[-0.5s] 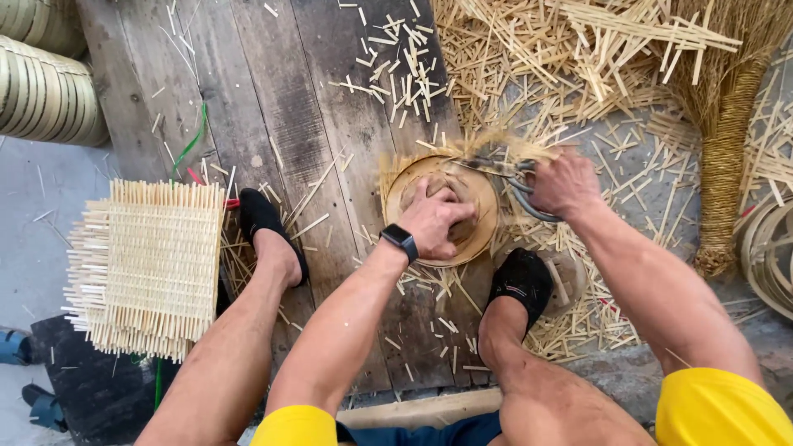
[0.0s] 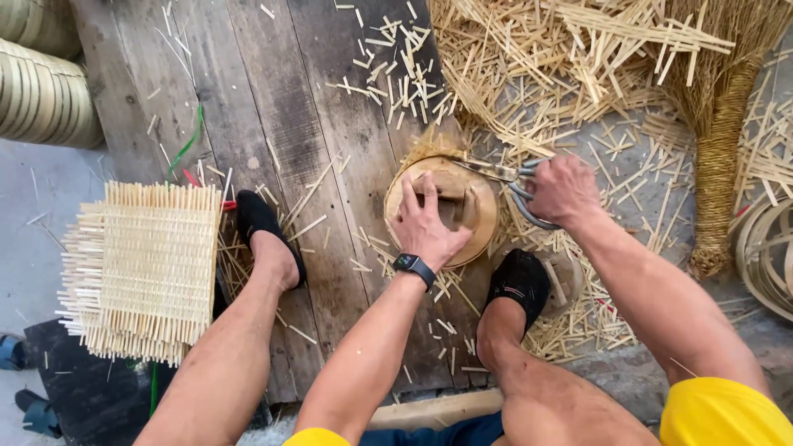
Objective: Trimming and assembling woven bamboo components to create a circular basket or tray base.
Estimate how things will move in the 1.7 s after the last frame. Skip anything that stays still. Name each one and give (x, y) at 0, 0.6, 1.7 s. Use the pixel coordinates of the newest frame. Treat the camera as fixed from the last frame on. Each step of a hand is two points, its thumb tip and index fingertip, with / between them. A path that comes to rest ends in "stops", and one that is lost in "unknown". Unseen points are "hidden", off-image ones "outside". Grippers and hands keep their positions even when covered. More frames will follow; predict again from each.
large metal scissors: (511, 180) (523, 176) (610, 143)
left hand: (465, 228)/(423, 168) (438, 229)/(455, 172) (459, 142)/(451, 145)
right hand: (534, 185)/(552, 176) (542, 185)/(569, 175) (532, 186)/(537, 172)

